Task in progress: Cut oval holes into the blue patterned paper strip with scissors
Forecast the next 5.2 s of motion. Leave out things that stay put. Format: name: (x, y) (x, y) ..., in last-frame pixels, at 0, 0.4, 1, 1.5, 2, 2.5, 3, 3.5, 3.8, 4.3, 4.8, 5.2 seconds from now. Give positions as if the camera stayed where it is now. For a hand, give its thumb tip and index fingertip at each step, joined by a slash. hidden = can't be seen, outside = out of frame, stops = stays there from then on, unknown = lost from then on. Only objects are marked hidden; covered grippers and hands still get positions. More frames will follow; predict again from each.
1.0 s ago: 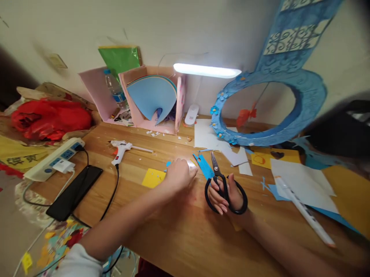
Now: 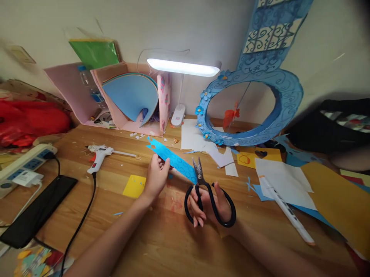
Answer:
black scissors: (205, 192) (210, 188) (204, 192) (197, 208) (199, 205) (198, 204) (198, 205) (198, 208) stops
blue patterned paper strip: (172, 160) (171, 164) (179, 164) (168, 164) (167, 175) (170, 168) (170, 163) (175, 155) (178, 159) (179, 158) (180, 158) (184, 162)
left hand: (170, 159)/(167, 160) (168, 159)/(168, 162) (187, 170)/(184, 174) (177, 171)/(172, 187) (184, 177)/(181, 193) (181, 172)/(179, 189) (177, 169)/(173, 184) (178, 167)/(174, 176) (181, 170)/(175, 179) (180, 169)/(176, 176) (180, 167)/(178, 173) (181, 166)/(178, 174)
right hand: (216, 179)/(198, 201) (194, 192)/(195, 188) (200, 190)/(193, 199) (204, 209)/(184, 220) (209, 204)/(190, 218) (210, 206)/(192, 218) (207, 210)/(194, 221) (210, 215)/(192, 224) (213, 212)/(191, 222) (208, 211)/(194, 222) (205, 210)/(195, 223) (204, 214)/(196, 224)

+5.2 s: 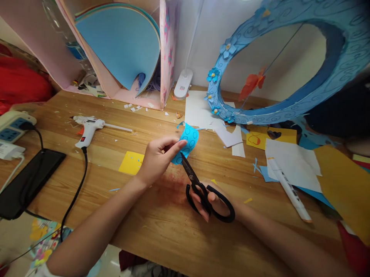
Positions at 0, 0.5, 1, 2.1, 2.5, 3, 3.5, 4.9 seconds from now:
black scissors: (199, 188) (204, 182) (202, 186) stops
blue patterned paper strip: (188, 138) (197, 135) (196, 139) (202, 146) (202, 147) (204, 148) (203, 150) (201, 154)
left hand: (187, 143)/(181, 152) (193, 148)/(185, 157) (189, 149)/(180, 159) (192, 155)/(180, 162) (191, 154)/(181, 162) (191, 152)/(182, 160) (195, 157)/(186, 161) (188, 154)/(182, 159)
right hand: (210, 196)/(197, 202) (216, 186)/(198, 195) (224, 207)/(195, 201) (222, 200)/(193, 198) (224, 195)/(195, 200) (220, 195)/(196, 199) (218, 194)/(197, 198) (215, 199)/(199, 199)

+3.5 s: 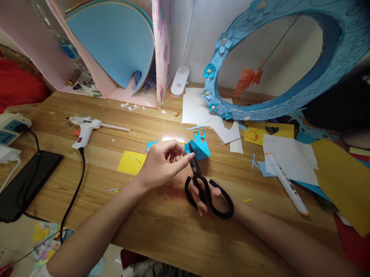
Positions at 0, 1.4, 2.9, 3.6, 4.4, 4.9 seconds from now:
blue patterned paper strip: (200, 147) (199, 151) (198, 152) (196, 147) (187, 146) (184, 155)
small blue paper oval: hidden hidden (181, 153) (167, 145) hidden hidden
left hand: (192, 154)/(183, 159) (185, 152)/(179, 157) (182, 152)/(176, 158) (168, 143)/(164, 147) (188, 147)/(185, 149) (188, 151)/(181, 157)
right hand: (216, 190)/(196, 195) (213, 196)/(198, 196) (209, 194)/(196, 198) (210, 187)/(197, 195) (223, 186)/(193, 192) (219, 182)/(192, 191)

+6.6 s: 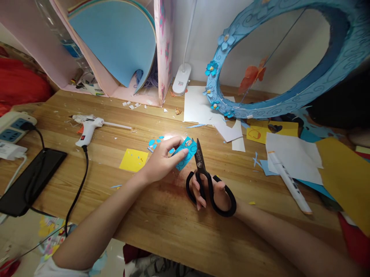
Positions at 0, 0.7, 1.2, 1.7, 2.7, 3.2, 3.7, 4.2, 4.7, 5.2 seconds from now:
blue patterned paper strip: (183, 153) (179, 144) (183, 137) (179, 133) (178, 131) (184, 130) (190, 130) (191, 132) (193, 135) (200, 137)
left hand: (190, 150)/(184, 155) (182, 140)/(179, 139) (193, 142)/(191, 154) (188, 138)/(182, 147) (188, 142)/(183, 143) (188, 140)/(180, 145) (194, 149)/(187, 152) (195, 151)/(188, 154) (193, 150)/(186, 154) (191, 149)/(185, 154)
right hand: (221, 183)/(196, 190) (216, 184)/(197, 191) (220, 174)/(200, 186) (214, 181)/(197, 190) (218, 186)/(197, 193) (215, 187)/(197, 193) (219, 187)/(195, 191) (217, 186)/(196, 191) (217, 189)/(198, 192) (220, 191)/(195, 194)

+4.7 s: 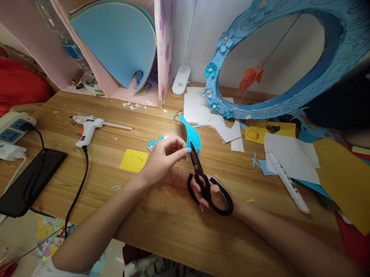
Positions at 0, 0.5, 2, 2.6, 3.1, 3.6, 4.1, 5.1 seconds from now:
black scissors: (202, 179) (201, 181) (201, 180) (202, 180) (202, 180) (204, 178) (209, 173) (223, 160)
blue patterned paper strip: (193, 135) (199, 137) (203, 143) (204, 143) (204, 143) (193, 157) (196, 153) (202, 148)
small blue paper oval: hidden hidden (185, 150) (189, 152) (188, 152) (164, 140) stops
left hand: (193, 150)/(186, 154) (190, 150)/(185, 154) (187, 144)/(180, 151) (191, 148)/(185, 154) (189, 148)/(185, 153) (164, 135)/(165, 130) (186, 167)/(185, 165) (205, 167)/(201, 186)
right hand: (216, 188)/(198, 192) (219, 190)/(195, 193) (215, 190)/(199, 194) (221, 188)/(194, 194) (217, 189)/(197, 194) (218, 184)/(198, 191) (227, 176)/(204, 184) (204, 159)/(205, 164)

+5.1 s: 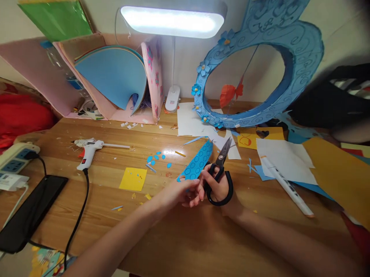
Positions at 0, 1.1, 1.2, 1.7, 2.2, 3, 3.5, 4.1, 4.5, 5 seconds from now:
black scissors: (219, 171) hidden hidden hidden (202, 190) stops
blue patterned paper strip: (197, 162) (169, 150) (166, 149) (170, 148) (172, 153) (173, 152) (173, 152) (176, 150) stops
left hand: (202, 180)/(200, 200) (173, 151)/(169, 155) (168, 149)/(166, 154) (180, 159)/(175, 164) (182, 160)/(178, 161) (183, 163)/(178, 162) (182, 160)/(177, 163) (184, 160)/(174, 168) (182, 158)/(174, 165) (182, 156)/(179, 164)

